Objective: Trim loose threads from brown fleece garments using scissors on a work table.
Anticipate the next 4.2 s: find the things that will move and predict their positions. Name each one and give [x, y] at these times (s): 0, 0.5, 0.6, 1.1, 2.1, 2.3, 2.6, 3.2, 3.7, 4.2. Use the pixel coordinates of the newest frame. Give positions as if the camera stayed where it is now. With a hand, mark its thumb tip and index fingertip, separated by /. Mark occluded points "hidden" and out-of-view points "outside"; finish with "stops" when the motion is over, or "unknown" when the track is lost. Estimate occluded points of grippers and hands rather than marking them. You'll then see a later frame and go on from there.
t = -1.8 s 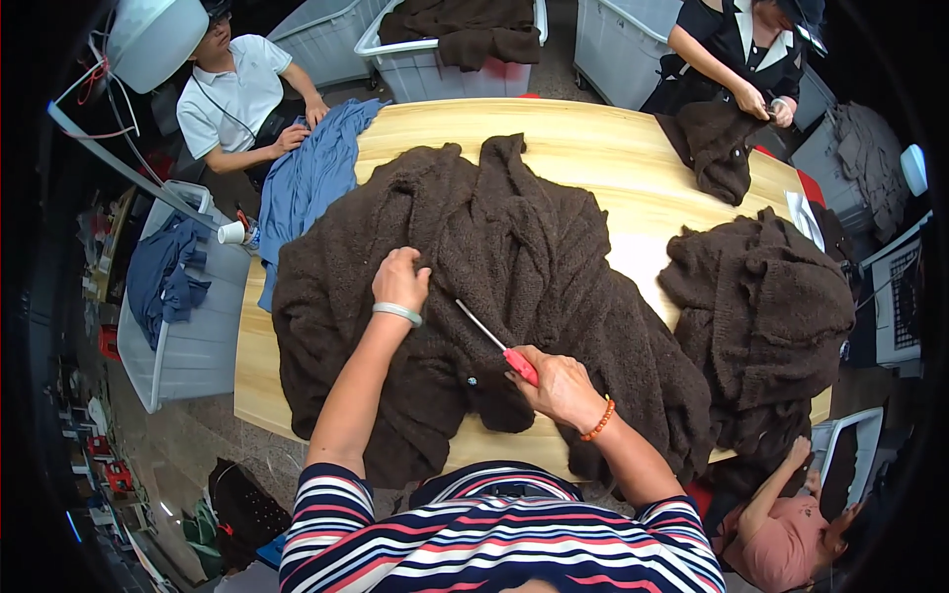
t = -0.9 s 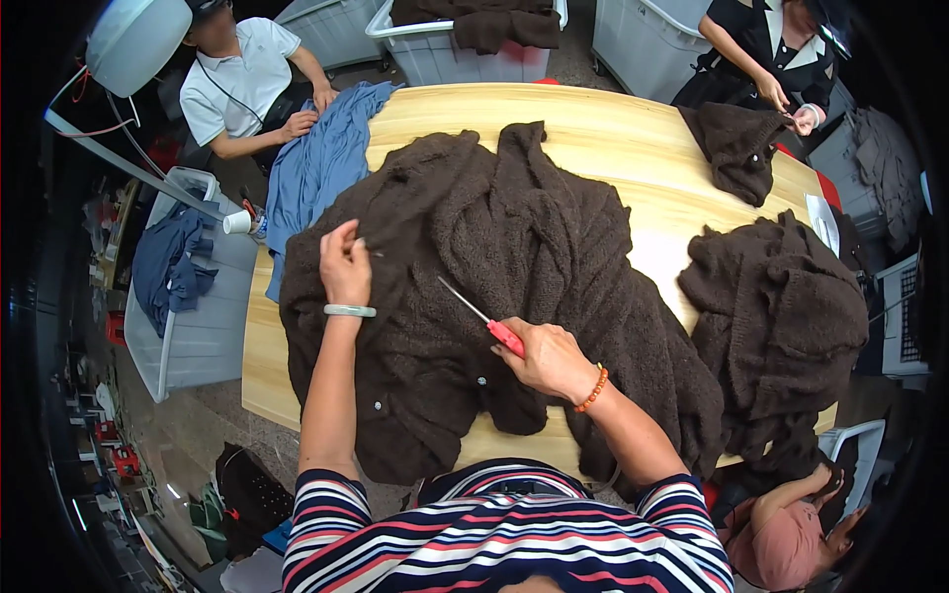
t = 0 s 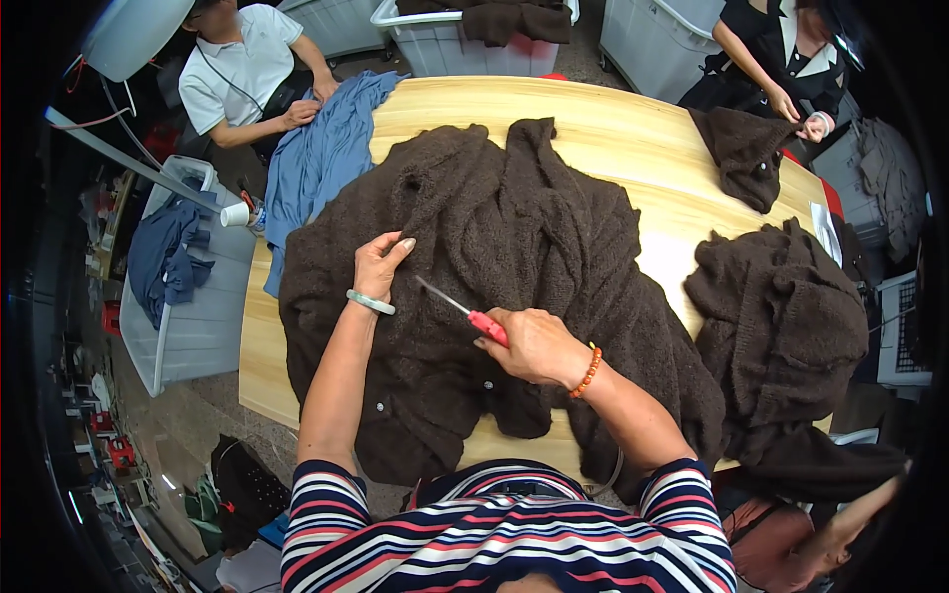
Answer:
red air blow gun with metal nozzle: [485, 325] [500, 329] [500, 325] [495, 330] [506, 318] [479, 341] [489, 360] [487, 390] [583, 400] [571, 426]
brown fleece buttoned cardigan: [400, 289] [398, 292] [400, 291] [400, 289] [401, 283] [400, 283] [400, 283] [388, 287] [402, 297] [433, 332]
left hand: [408, 242]/[408, 234] [411, 267]/[405, 256] [416, 265]/[413, 264] [415, 279]/[415, 278] [412, 234]/[413, 229] [409, 243]/[410, 238] [409, 295]/[391, 289] [354, 330]/[342, 314] [365, 311]/[364, 303] [387, 363]/[375, 309]
right hand: [483, 339]/[495, 324] [496, 343]/[502, 324] [496, 342]/[501, 322] [489, 354]/[496, 334] [504, 338]/[509, 317] [477, 360]/[490, 346] [487, 378]/[497, 361] [490, 406]/[497, 382] [572, 415]/[578, 393] [574, 442]/[580, 424]

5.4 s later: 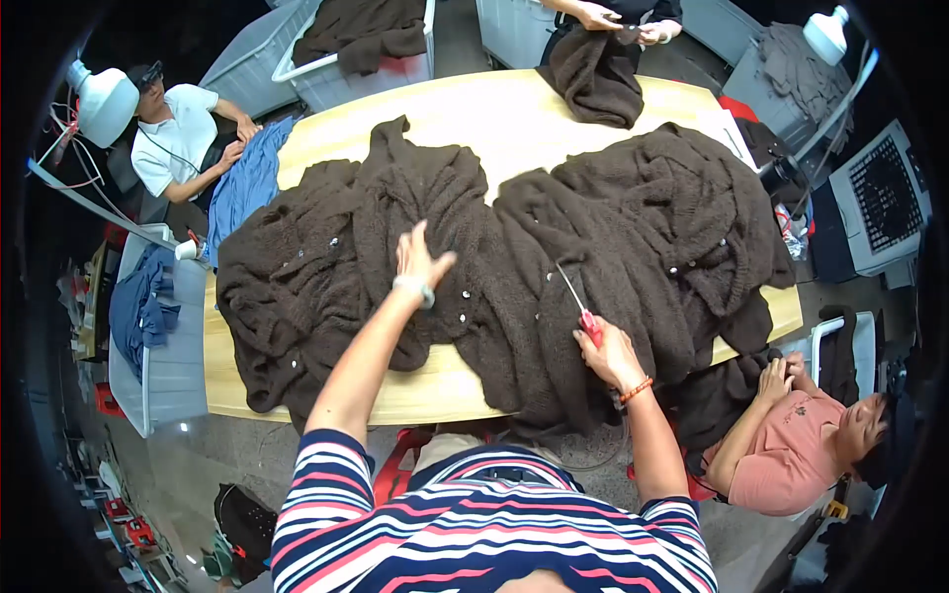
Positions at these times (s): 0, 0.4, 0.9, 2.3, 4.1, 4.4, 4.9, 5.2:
red air blow gun with metal nozzle: [590, 325] [547, 332] [504, 333] [467, 327] [471, 293] [464, 287] [473, 287] [474, 258]
brown fleece cardigan with white label: [452, 245] [441, 253] [442, 258] [446, 269] [449, 261] stops
left hand: [450, 259]/[417, 220] [423, 273]/[422, 264] [431, 288]/[433, 281] [418, 300]/[423, 291] [421, 262]/[420, 258] [421, 265]/[420, 261] [419, 239]/[412, 237] [428, 222]/[428, 219]
right hand: [577, 332]/[584, 325] [540, 341]/[543, 323] [502, 343]/[508, 330] [469, 332]/[483, 329] [468, 304]/[475, 298] [463, 295]/[470, 287] [472, 295]/[478, 288] [472, 265]/[482, 261]

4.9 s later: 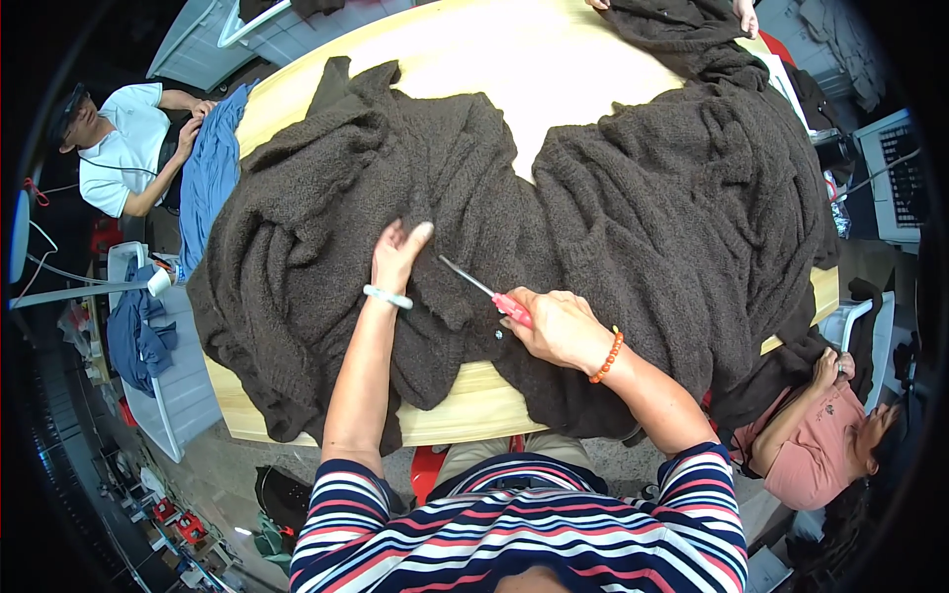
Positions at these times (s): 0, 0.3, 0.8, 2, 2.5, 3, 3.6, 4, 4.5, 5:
red air blow gun with metal nozzle: [510, 307] [509, 268] [490, 266] [508, 355] [554, 339] [576, 337] [623, 336] [621, 336] [625, 341] [615, 355]
brown fleece cardigan with white label: [464, 242] [464, 238] [464, 239] [469, 247] [472, 244] [513, 280] [474, 202] [455, 296] [455, 296] [458, 213]
left hand: [424, 227]/[413, 219] [433, 201]/[433, 196] [430, 214]/[431, 207] [441, 281]/[442, 275] [463, 296]/[438, 278] [542, 297]/[560, 250] [228, 174]/[240, 168] outside outside [513, 325]/[464, 311]
right hand: [510, 320]/[515, 305] [507, 281]/[518, 268] [494, 282]/[505, 271] [514, 360]/[525, 349] [549, 354]/[553, 337] [571, 355]/[576, 337] [612, 348]/[616, 330] [608, 349]/[609, 328] [610, 354]/[608, 335] [607, 368]/[609, 344]

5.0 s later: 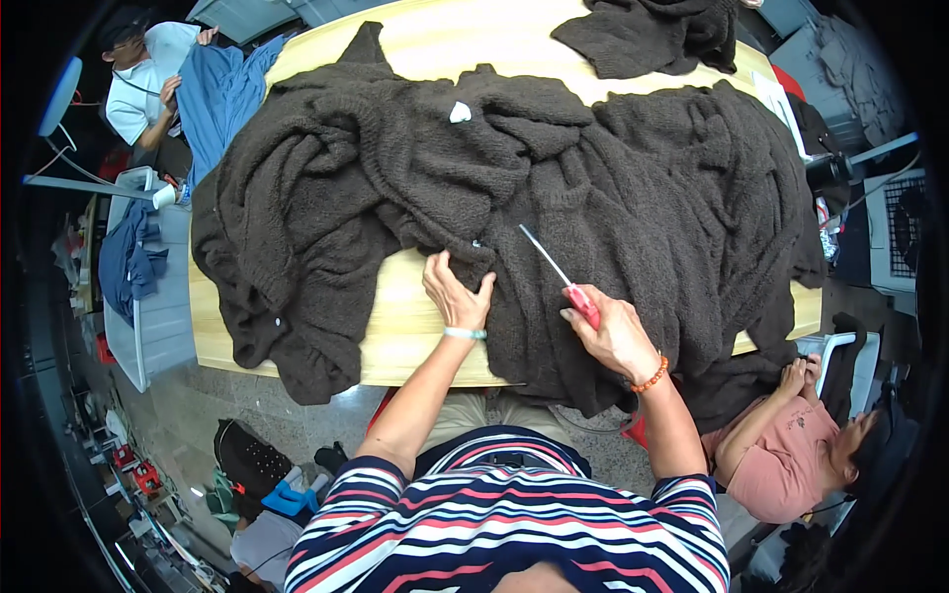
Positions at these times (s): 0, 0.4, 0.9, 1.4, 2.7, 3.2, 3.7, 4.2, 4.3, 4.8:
red air blow gun with metal nozzle: [580, 302] [577, 312] [531, 319] [515, 347] [535, 333] [546, 331] [558, 314] [548, 320] [553, 314] [552, 329]
left hand: [488, 277]/[443, 252] [438, 246]/[433, 228] [435, 243]/[406, 232] [423, 279]/[423, 263] [449, 269]/[455, 262] [474, 258]/[464, 245] [480, 243]/[481, 239] [469, 262]/[462, 248] [467, 263]/[462, 250] [465, 271]/[462, 259]
right hand: [570, 313]/[574, 293] [566, 321]/[570, 300] [528, 335]/[530, 313] [516, 356]/[523, 339] [530, 351]/[536, 333] [545, 341]/[551, 324] [554, 325]/[561, 312] [548, 329]/[557, 315] [545, 332]/[554, 316] [543, 342]/[553, 329]

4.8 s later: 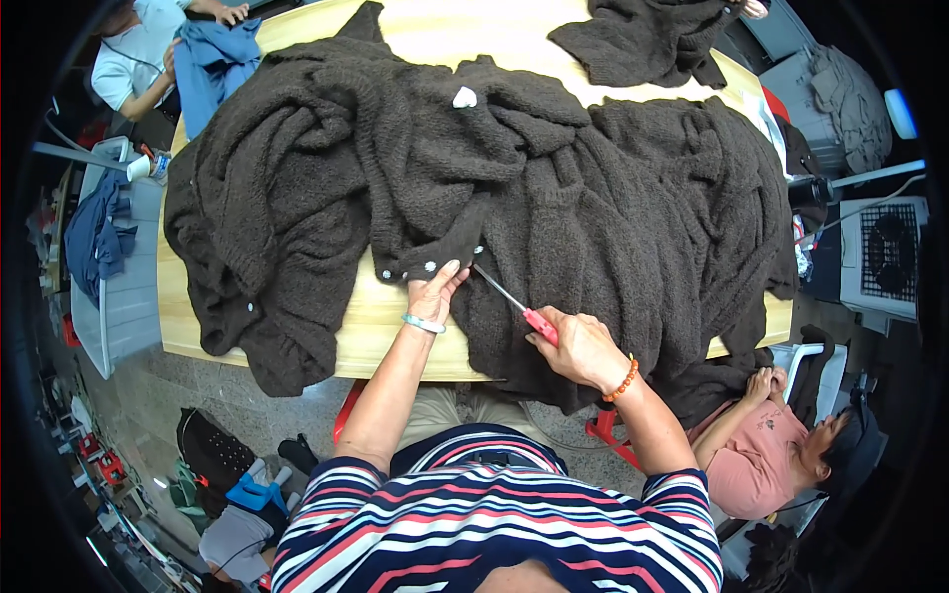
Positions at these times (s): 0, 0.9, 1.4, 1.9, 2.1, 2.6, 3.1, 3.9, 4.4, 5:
red air blow gun with metal nozzle: [540, 325] [558, 265] [492, 200] [425, 86] [420, 70] [404, 70] [408, 75] [504, 255] [517, 299] [542, 293]
brown fleece cardigan with white label: [445, 163] [452, 147] [404, 98] [368, 74] [353, 76] [349, 74] [346, 79] [447, 161] [444, 149] [456, 113]
left hand: [449, 262]/[446, 250] [419, 225]/[414, 207] [352, 164]/[364, 151] [362, 105]/[369, 92] [351, 88]/[364, 80] [348, 88]/[360, 83] [351, 92]/[362, 86] [401, 249]/[397, 241] [392, 224]/[380, 209] [408, 152]/[405, 133]
right hand: [531, 338]/[541, 325] [535, 275]/[533, 268] [461, 212]/[461, 194] [395, 102]/[409, 81] [388, 77]/[394, 77] [378, 69]/[385, 82] [383, 75]/[385, 88] [488, 275]/[493, 258] [502, 312]/[506, 293] [527, 300]/[534, 283]

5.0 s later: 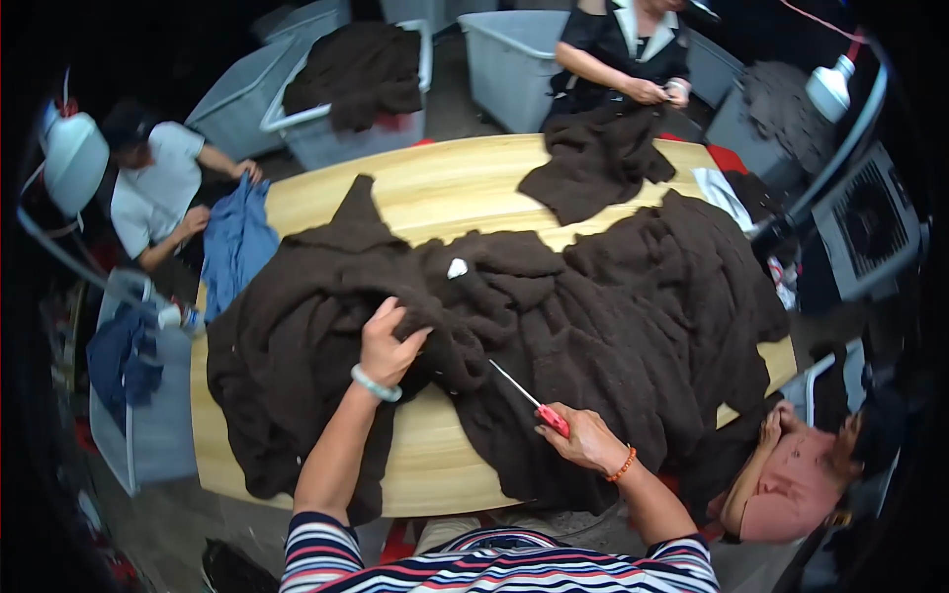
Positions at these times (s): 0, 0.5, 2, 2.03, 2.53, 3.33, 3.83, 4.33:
red air blow gun with metal nozzle: [552, 420] [546, 351] [669, 387] [672, 389] [665, 423] [662, 401] [663, 387] [653, 372]
brown fleece cardigan with white label: [460, 304] [754, 479] [597, 368] [597, 368] [596, 381] [594, 363] [601, 363] [593, 356]
left hand: [425, 330]/[420, 315] [353, 70]/outside [525, 330]/[515, 318] [537, 331]/[530, 318] [607, 340]/[604, 333] [589, 301]/[595, 298] [596, 288]/[598, 282] [587, 269]/[594, 264]
right hand: [540, 428]/[543, 413] [544, 380]/[541, 346] [650, 385]/[653, 368] [653, 387]/[656, 370] [659, 425]/[664, 407] [655, 407]/[658, 392] [656, 394]/[659, 383] [645, 379]/[650, 380]

